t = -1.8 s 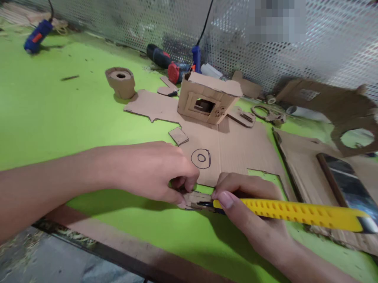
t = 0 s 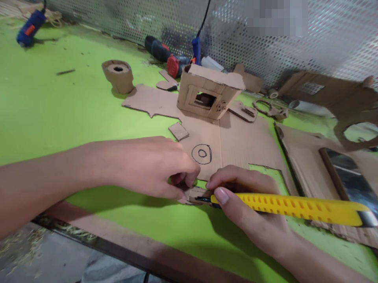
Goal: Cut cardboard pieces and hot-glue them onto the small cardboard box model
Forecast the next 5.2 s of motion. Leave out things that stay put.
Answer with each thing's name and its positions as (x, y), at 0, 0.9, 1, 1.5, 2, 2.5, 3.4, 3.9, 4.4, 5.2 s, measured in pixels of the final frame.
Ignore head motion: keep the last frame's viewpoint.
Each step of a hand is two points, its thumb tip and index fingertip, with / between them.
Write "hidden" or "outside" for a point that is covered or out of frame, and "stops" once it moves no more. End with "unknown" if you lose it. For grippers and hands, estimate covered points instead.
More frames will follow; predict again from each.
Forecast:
yellow utility knife: (286, 205) (337, 206) (330, 200) (320, 197) (306, 180) (337, 169) (286, 173) (298, 184) (303, 187) (294, 174)
small cardboard strip: (200, 196) (217, 196) (218, 197) (218, 198) (218, 196) (222, 202) (220, 143) (221, 151) (222, 152) (225, 157)
left hand: (181, 195)/(184, 190) (199, 199)/(192, 190) (197, 197)/(192, 188) (193, 198)/(195, 195) (199, 204)/(205, 188) (190, 195)/(208, 187) (222, 164)/(219, 158) (226, 166)/(219, 165) (224, 164)/(207, 166) (238, 167)/(212, 169)
right hand: (211, 188)/(209, 196) (336, 181)/(244, 174) (356, 183)/(248, 168) (324, 168)/(248, 164) (278, 147)/(248, 137) (314, 128)/(276, 125) (237, 152)/(232, 137) (223, 160)/(221, 152) (225, 159)/(226, 158) (233, 156)/(229, 144)

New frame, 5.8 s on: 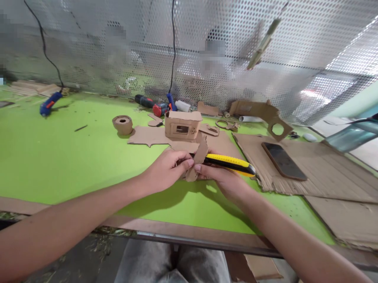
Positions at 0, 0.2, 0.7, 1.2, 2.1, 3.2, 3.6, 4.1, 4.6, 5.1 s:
yellow utility knife: (226, 162) (226, 161) (224, 160) (226, 161) (228, 160) (232, 159) (234, 158) (256, 163) (266, 186) (223, 182)
small cardboard strip: (198, 160) (198, 160) (197, 161) (197, 160) (198, 160) (200, 157) (203, 156) (193, 145) (199, 198) (187, 191)
left hand: (194, 161)/(188, 171) (194, 160)/(188, 170) (195, 160)/(188, 170) (197, 160)/(190, 171) (203, 160)/(191, 169) (203, 166)/(192, 168) (201, 170)/(191, 171) (191, 158)/(184, 162) (184, 193)/(179, 196) (176, 187)/(179, 185)
right hand: (194, 166)/(197, 161) (195, 166)/(199, 163) (196, 167)/(198, 161) (196, 166)/(199, 162) (198, 164)/(196, 150) (199, 162)/(201, 153) (203, 158)/(207, 146) (231, 144)/(230, 139) (227, 166)/(209, 174) (192, 179)/(193, 189)

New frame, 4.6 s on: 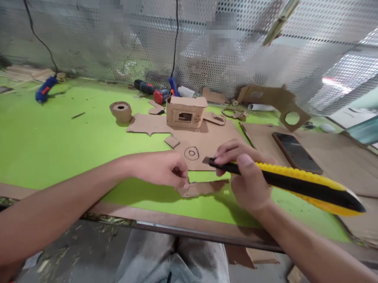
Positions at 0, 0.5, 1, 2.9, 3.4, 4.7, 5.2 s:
yellow utility knife: (286, 178) (231, 173) (218, 176) hidden (244, 157) (250, 158) (253, 149)
small cardboard strip: (203, 189) (189, 182) (192, 180) (199, 179) (206, 173) stops
left hand: (186, 183)/(181, 186) (178, 177)/(182, 175) (179, 180)/(178, 182) (184, 173)/(181, 179) (186, 171)/(189, 174) (186, 172)/(187, 180) (186, 175)/(184, 180)
right hand: (238, 154)/(216, 164) (196, 169)/(197, 179) (197, 179)/(191, 178) unknown

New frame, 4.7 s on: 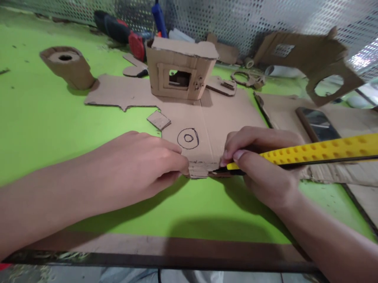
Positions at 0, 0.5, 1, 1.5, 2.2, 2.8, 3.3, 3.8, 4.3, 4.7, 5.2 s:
yellow utility knife: (301, 154) (311, 138) (312, 143) (317, 144) (301, 135) (290, 137) (290, 138) (265, 151) (270, 157) (270, 153) (270, 160)
small cardboard strip: (207, 170) (208, 171) (207, 171) (206, 171) (211, 171) (211, 169) (209, 163) (191, 146) (194, 142) (197, 130) (197, 155)
left hand: (178, 168)/(180, 178) (179, 173)/(176, 179) (180, 172)/(179, 179) (175, 174)/(177, 181) (195, 179)/(194, 166) (192, 175)/(197, 170) (188, 169)/(200, 171) (194, 135)/(191, 119) (207, 122)/(191, 114) (207, 127)/(192, 139) (212, 137)/(176, 155)
right hand: (230, 152)/(228, 163) (233, 147)/(233, 153) (227, 153)/(228, 159) (229, 153)/(237, 165) (249, 112)/(237, 132) (250, 106)/(228, 117) (236, 114)/(221, 123) (205, 142)/(202, 139) (203, 148)/(203, 148) (206, 139)/(203, 143) (197, 152)/(205, 151)

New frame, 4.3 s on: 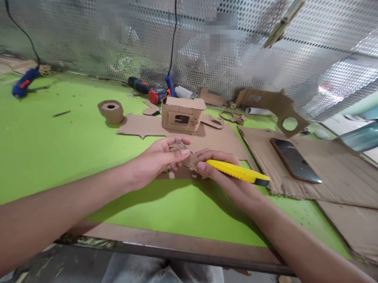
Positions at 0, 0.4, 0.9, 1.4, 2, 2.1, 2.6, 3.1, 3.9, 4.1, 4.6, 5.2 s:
yellow utility knife: (233, 171) (235, 169) (234, 173) (234, 166) (238, 167) (239, 169) (237, 169) (242, 177) (240, 174) (239, 177) (235, 192) (239, 197)
small cardboard strip: (191, 161) (193, 154) (193, 169) (195, 173) (197, 175) (196, 175) (196, 177) (199, 179) (201, 178) (197, 184) (196, 179) (198, 178)
left hand: (197, 150)/(190, 144) (198, 152)/(190, 160) (201, 158)/(180, 170) (198, 159)/(180, 173) (199, 160)/(182, 174) (199, 161)/(181, 174) (202, 163)/(188, 175) (200, 166)/(197, 176) (204, 163)/(199, 173) (200, 163)/(192, 176) (205, 161)/(194, 174) (205, 159)/(195, 172)
right hand: (196, 165)/(197, 165) (198, 159)/(198, 162) (193, 168)/(199, 167) (198, 165)/(203, 159) (202, 168)/(205, 162) (200, 167)/(204, 160) (200, 168)/(203, 161) (202, 169)/(205, 171) (201, 167)/(204, 171) (198, 170)/(202, 173) (198, 167)/(200, 165) (192, 177)/(196, 164)

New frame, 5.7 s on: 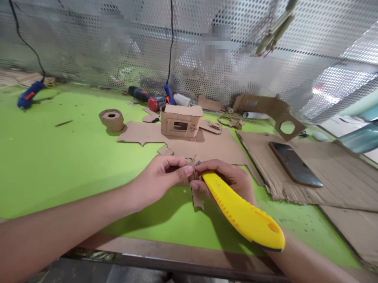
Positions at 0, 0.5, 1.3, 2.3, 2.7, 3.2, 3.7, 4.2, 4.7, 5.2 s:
yellow utility knife: (236, 206) (236, 202) (246, 177) (258, 185) (253, 172) (252, 171) (244, 178) (249, 177) (249, 176) (243, 182)
small cardboard strip: (196, 187) (197, 188) (190, 192) (197, 174) (195, 175) (190, 182) (194, 177) (201, 177) (201, 174) (198, 168)
left hand: (207, 168)/(192, 181) (204, 173)/(190, 182) (205, 171)/(192, 185) (200, 177)/(188, 183) (209, 182)/(196, 186) (206, 174)/(198, 177) (203, 167)/(195, 168) (206, 169)/(193, 173) (204, 167)/(192, 171) (204, 174)/(200, 175)
right hand: (190, 182)/(196, 173) (189, 184)/(199, 176) (195, 178)/(197, 168) (202, 169)/(203, 165) (201, 169)/(203, 169) (202, 163)/(204, 163) (193, 172)/(198, 177) (198, 167)/(202, 169) (200, 164)/(203, 166) (193, 176)/(199, 176)

